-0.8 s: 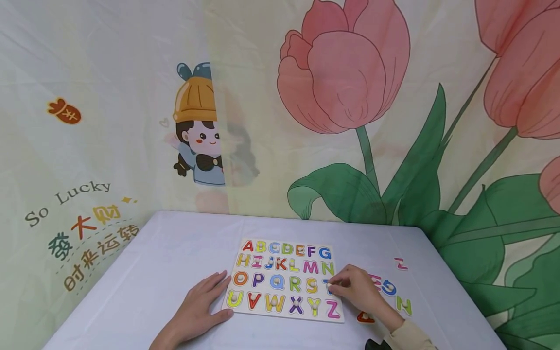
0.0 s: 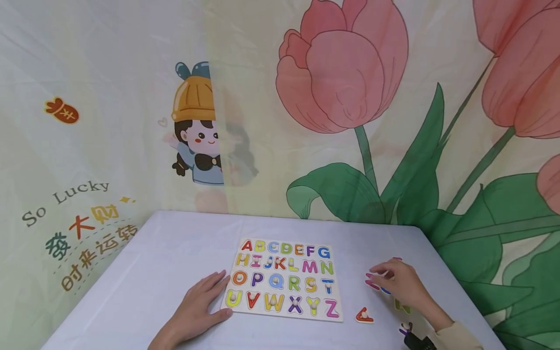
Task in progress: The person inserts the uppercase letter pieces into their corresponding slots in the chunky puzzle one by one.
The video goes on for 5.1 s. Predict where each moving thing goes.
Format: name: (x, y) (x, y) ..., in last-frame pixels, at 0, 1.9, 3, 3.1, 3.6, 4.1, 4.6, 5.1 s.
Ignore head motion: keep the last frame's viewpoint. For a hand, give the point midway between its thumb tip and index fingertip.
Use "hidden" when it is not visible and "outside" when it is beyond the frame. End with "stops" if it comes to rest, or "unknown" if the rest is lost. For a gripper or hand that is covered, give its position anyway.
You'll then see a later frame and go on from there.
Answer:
pink letter M piece: (373, 281) (332, 270) (308, 265) stops
right hand: (369, 278) (332, 270) (306, 267) (306, 267) (310, 265) (364, 278) (387, 292) (380, 286)

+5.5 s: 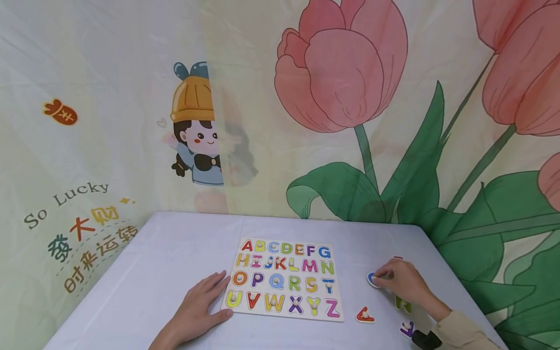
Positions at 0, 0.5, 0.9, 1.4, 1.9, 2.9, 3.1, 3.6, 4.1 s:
blue letter G piece: (374, 279) (348, 261) (325, 252) stops
right hand: (372, 282) (345, 263) (326, 254) (323, 251) (323, 252) (322, 252) (321, 251) (324, 252) (384, 253)

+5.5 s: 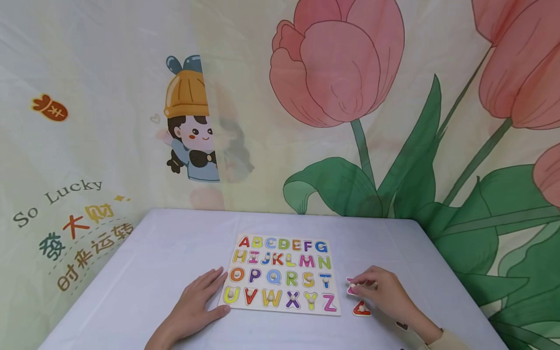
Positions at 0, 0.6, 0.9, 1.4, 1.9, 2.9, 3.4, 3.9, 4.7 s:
pink letter Z piece: (353, 287) (330, 303) stops
red letter A piece: (361, 309) (361, 309) (361, 309) (361, 309) (360, 308) (269, 242) (245, 241) stops
right hand: (349, 289) (325, 304) (324, 305) (351, 302) (356, 313) (263, 245) (242, 238) (238, 242) (355, 273)

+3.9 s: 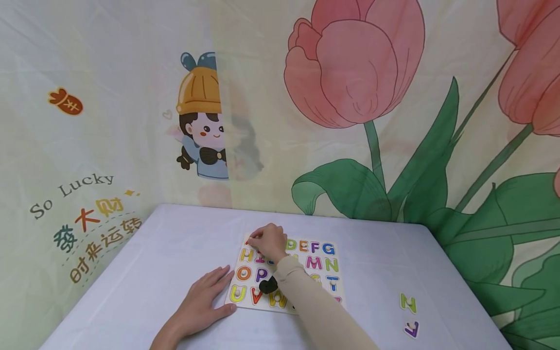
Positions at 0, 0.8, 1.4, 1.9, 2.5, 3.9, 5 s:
green letter N piece: (409, 303) (409, 303) (408, 301) (354, 268) (332, 264) stops
right hand: (246, 240) (364, 276) (405, 306) (351, 271) (329, 264) (408, 327) unknown

